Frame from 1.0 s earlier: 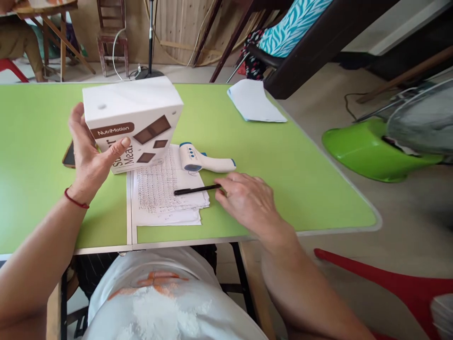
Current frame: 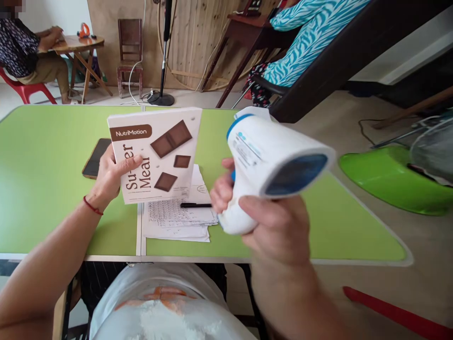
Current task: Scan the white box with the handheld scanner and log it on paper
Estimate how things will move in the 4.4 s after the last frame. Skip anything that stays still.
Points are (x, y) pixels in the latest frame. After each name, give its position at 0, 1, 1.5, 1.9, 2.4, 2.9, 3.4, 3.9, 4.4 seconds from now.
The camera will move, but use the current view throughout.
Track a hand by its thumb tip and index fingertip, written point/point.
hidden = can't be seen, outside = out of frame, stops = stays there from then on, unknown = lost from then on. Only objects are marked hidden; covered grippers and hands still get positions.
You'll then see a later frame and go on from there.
white Super Meal box: (154, 155) (165, 166) (165, 166) (165, 167) (144, 146) (138, 137) (121, 113) (171, 119) (182, 134)
white and blue handheld scanner: (202, 179) (186, 188) (186, 189) (186, 188) (226, 166) (237, 179) stops
black pen: (198, 205) (198, 205) (198, 205) (198, 205) (198, 205) (198, 205) (235, 180) (195, 193) (201, 209)
stack of handwritten log sheets: (177, 212) (177, 212) (177, 212) (177, 212) (177, 212) (177, 212) (177, 212) (181, 216) (188, 233)
left hand: (144, 159)/(136, 146) (153, 169)/(144, 157) (153, 169)/(142, 157) (154, 169)/(144, 157) (137, 150)/(128, 139) (127, 146)/(118, 131) (116, 137)/(102, 127) (160, 138)/(144, 115) (161, 158)/(141, 133)

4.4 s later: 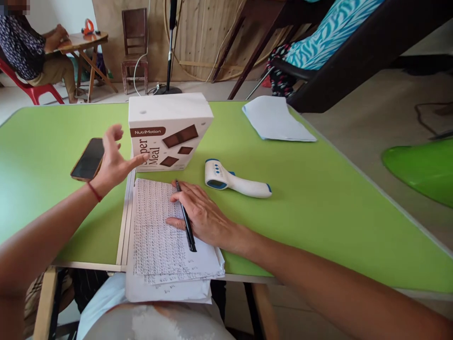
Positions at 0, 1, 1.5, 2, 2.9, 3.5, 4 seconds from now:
black pen: (185, 216) (194, 212) (220, 196) (203, 184) (189, 203) (195, 206) (191, 206)
stack of handwritten log sheets: (173, 242) (182, 275) (152, 263) (157, 241) (156, 244) (156, 244) (162, 248)
left hand: (147, 160)/(127, 133) (141, 320)/(166, 301) (162, 250)/(164, 213) (176, 234)/(170, 205) (156, 209)/(139, 185) (149, 211)/(139, 184) (172, 232)/(165, 189)
right hand: (167, 218)/(171, 205) (178, 201)/(173, 196) (189, 182)/(178, 180) (182, 177)/(182, 176) (177, 188)/(174, 185) (184, 192)/(187, 187) (182, 195)/(179, 188)

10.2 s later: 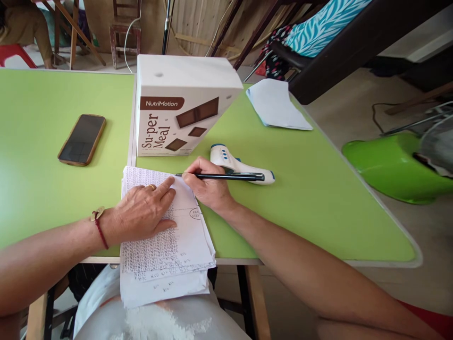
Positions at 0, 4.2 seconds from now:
black pen: (220, 176) (243, 180)
left hand: (170, 221)/(166, 198) (174, 209)/(175, 158)
right hand: (185, 174)/(190, 179) (208, 157)/(206, 151)

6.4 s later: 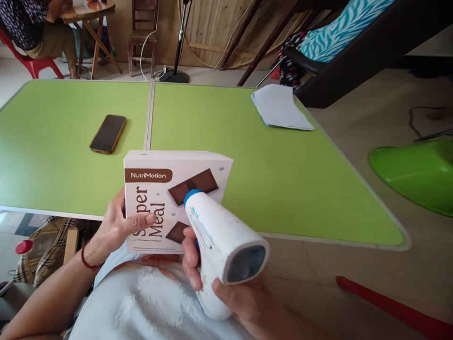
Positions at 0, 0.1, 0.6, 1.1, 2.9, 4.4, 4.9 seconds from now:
white Super Meal box: (173, 202) (173, 202) (176, 204) (174, 203) (182, 116) stops
white and blue handheld scanner: (218, 247) (208, 245) (206, 247) (205, 244) (220, 153) stops
black pen: hidden hidden hidden hidden (192, 165) (216, 161) (218, 162)
left hand: (160, 217)/(152, 191) (161, 217)/(151, 192) (162, 217)/(151, 193) (163, 216)/(152, 193) (160, 139)/(146, 110) (176, 191)/(177, 180) (176, 191)/(177, 180)
right hand: (207, 295)/(188, 261) (195, 283)/(187, 256) (188, 282)/(185, 270) (186, 287)/(184, 272) (203, 175)/(201, 180) (191, 162)/(193, 166) (193, 163)/(195, 166)

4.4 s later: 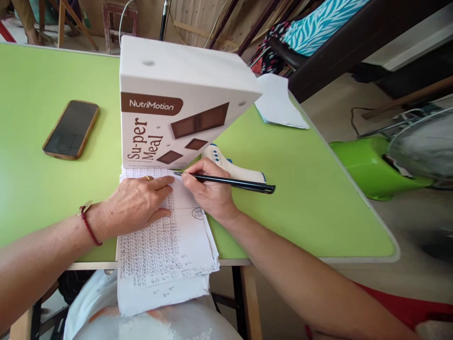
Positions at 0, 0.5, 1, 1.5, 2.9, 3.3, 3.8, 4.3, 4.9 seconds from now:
white Super Meal box: (180, 106) (180, 106) (180, 106) (180, 106) (180, 106) (180, 106) (172, 114) (150, 80) (175, 135)
white and blue handheld scanner: (231, 168) (231, 168) (231, 168) (231, 168) (231, 168) (231, 168) (231, 168) (268, 146) (213, 258)
black pen: (225, 180) (228, 181) (227, 181) (229, 181) (231, 181) (224, 219) (176, 213) stops
left hand: (166, 210)/(166, 194) (165, 209)/(167, 194) (165, 209)/(167, 194) (163, 209)/(165, 193) (163, 208)/(165, 194) (167, 184)/(154, 190) (147, 158)/(129, 111) (143, 148)/(114, 104) (153, 172)/(146, 146)
right hand: (185, 173)/(188, 178) (187, 174)/(190, 178) (187, 175)/(190, 178) (190, 173)/(191, 179) (189, 175)/(192, 179) (219, 189)/(210, 196) (214, 192)/(202, 181) (241, 173)/(253, 150) (183, 282)/(176, 271)

